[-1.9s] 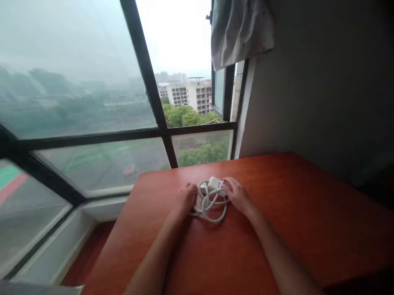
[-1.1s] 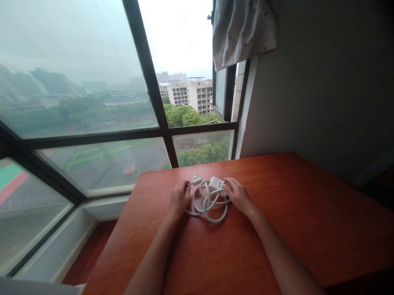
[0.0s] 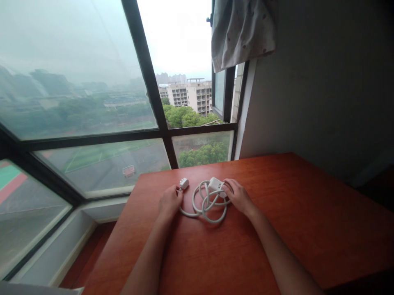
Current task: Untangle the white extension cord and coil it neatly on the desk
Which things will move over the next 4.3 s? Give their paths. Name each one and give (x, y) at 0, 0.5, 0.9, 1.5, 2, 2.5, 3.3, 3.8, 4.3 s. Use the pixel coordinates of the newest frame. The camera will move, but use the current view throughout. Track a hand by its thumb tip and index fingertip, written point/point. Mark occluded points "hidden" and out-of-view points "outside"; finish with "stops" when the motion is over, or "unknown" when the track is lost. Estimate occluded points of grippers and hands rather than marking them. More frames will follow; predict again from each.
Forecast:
left hand: (182, 190)/(181, 191) (202, 184)/(203, 178) (212, 191)/(219, 184) (213, 187)/(211, 177) (213, 187)/(210, 177) (209, 176)/(202, 173) (194, 183)/(186, 177) (193, 183)/(183, 174) (194, 184)/(186, 178)
right hand: (224, 186)/(222, 182) (224, 186)/(222, 183) (224, 187)/(221, 182) (226, 190)/(222, 181) (228, 187)/(223, 183) (226, 189)/(224, 187) (227, 189)/(224, 187) (227, 192)/(221, 182) (216, 203)/(216, 207)

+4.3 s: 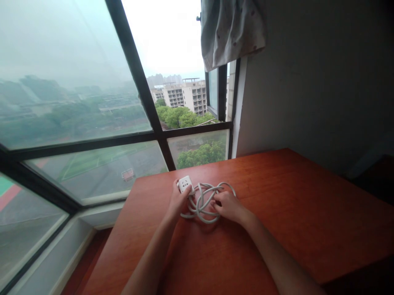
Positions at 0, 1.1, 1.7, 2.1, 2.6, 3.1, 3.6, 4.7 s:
white extension cord with plug and socket block: (204, 201) (208, 195) (208, 193) (209, 193) (210, 192) (209, 193) stops
left hand: (191, 185)/(183, 180) (200, 192)/(197, 192) (205, 197)/(203, 187) (206, 198)/(204, 189) (199, 199)/(198, 187) (203, 203)/(203, 193) (203, 201)/(205, 198) (173, 199)/(174, 190)
right hand: (213, 204)/(213, 208) (206, 205)/(205, 190) (213, 203)/(206, 191) (219, 202)/(213, 191) (242, 199)/(233, 193) (247, 193)/(236, 185) (234, 189)/(224, 182) (219, 196)/(211, 191)

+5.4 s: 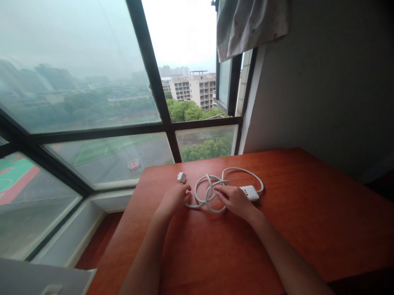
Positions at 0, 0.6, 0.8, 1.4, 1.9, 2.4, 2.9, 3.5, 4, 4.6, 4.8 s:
left hand: (188, 194)/(190, 194) (204, 196)/(205, 197) (210, 198)/(205, 205) (198, 191)/(196, 196) (197, 192)/(198, 196) (197, 193)/(198, 185) (190, 186)/(192, 178) (188, 189)/(191, 178) (187, 189)/(192, 177) (212, 193)/(210, 199) (212, 193)/(213, 197)
right hand: (217, 194)/(212, 189) (217, 194)/(212, 192) (217, 194)/(212, 192) (218, 194)/(221, 201) (215, 191)/(213, 193) (209, 194)/(210, 198) (234, 173)/(230, 179) (233, 177)/(232, 174) (244, 173)/(243, 168) (243, 173)/(241, 171) (242, 175)/(239, 172)

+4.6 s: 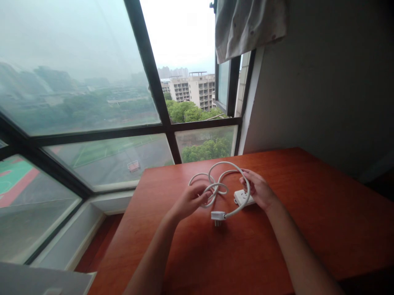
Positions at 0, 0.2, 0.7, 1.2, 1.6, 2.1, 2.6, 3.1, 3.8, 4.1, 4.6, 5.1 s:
white extension cord with plug and socket block: (221, 188) (221, 189) (220, 187) (220, 185) (222, 183) (231, 179) (231, 180) (231, 178) (225, 185) (222, 191) (217, 195) (209, 189)
left hand: (212, 194)/(210, 200) (212, 194)/(214, 198) (211, 188)/(210, 195) (209, 185)/(211, 188) (211, 195)/(211, 195) (203, 185)/(205, 185) (195, 179)/(196, 183) (198, 181)/(199, 184) (213, 200)/(215, 203) (206, 186)/(208, 189) (192, 174)/(196, 179) (179, 169)/(183, 172)
right hand: (243, 173)/(241, 172) (242, 175)/(239, 172) (238, 187)/(237, 180) (234, 184)/(231, 177) (249, 170)/(243, 173) (265, 163)/(257, 165) (265, 161)/(264, 164) (258, 151)/(253, 145) (211, 152)/(208, 151) (202, 164)/(202, 172) (199, 186)/(193, 169) (223, 185)/(210, 176)

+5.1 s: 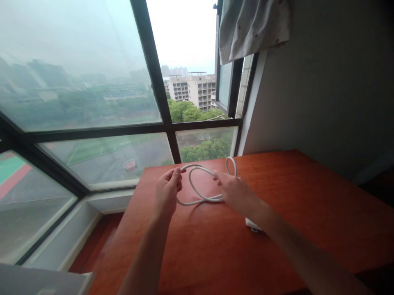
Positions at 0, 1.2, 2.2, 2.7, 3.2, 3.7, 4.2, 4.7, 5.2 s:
white extension cord with plug and socket block: (211, 188) (221, 182) (213, 181) (206, 181) (207, 187) (210, 195) (209, 201) (210, 202) (207, 210)
left hand: (182, 168)/(185, 172) (171, 181)/(172, 179) (204, 179)/(204, 172) (214, 191)/(218, 181) (221, 206)/(227, 205) (219, 214)/(223, 214) (227, 222)/(234, 214) (226, 217)/(223, 218) (198, 201)/(199, 194)
right hand: (225, 185)/(212, 176) (285, 174)/(286, 166) (251, 168)/(251, 163) (207, 178)/(206, 180) (212, 185)/(211, 184) (237, 179)/(237, 186) (239, 184)/(234, 180) (230, 183)/(228, 180) (227, 189)/(219, 185)

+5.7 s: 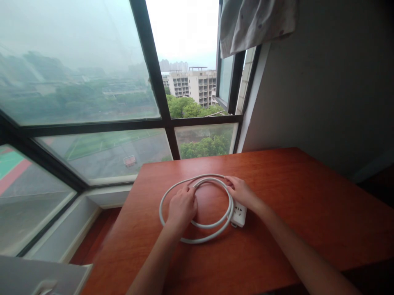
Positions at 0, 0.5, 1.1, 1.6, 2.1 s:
white extension cord with plug and socket block: (205, 206) (205, 207) (207, 205) (207, 203) (209, 199)
left hand: (194, 197)/(196, 191) (194, 197)/(198, 187) (184, 186)/(185, 178) (182, 181)/(181, 178) (185, 175)/(184, 172)
right hand: (228, 186)/(221, 178) (236, 215)/(233, 195) (249, 201)/(243, 181) (242, 174)/(236, 165) (231, 185)/(224, 181)

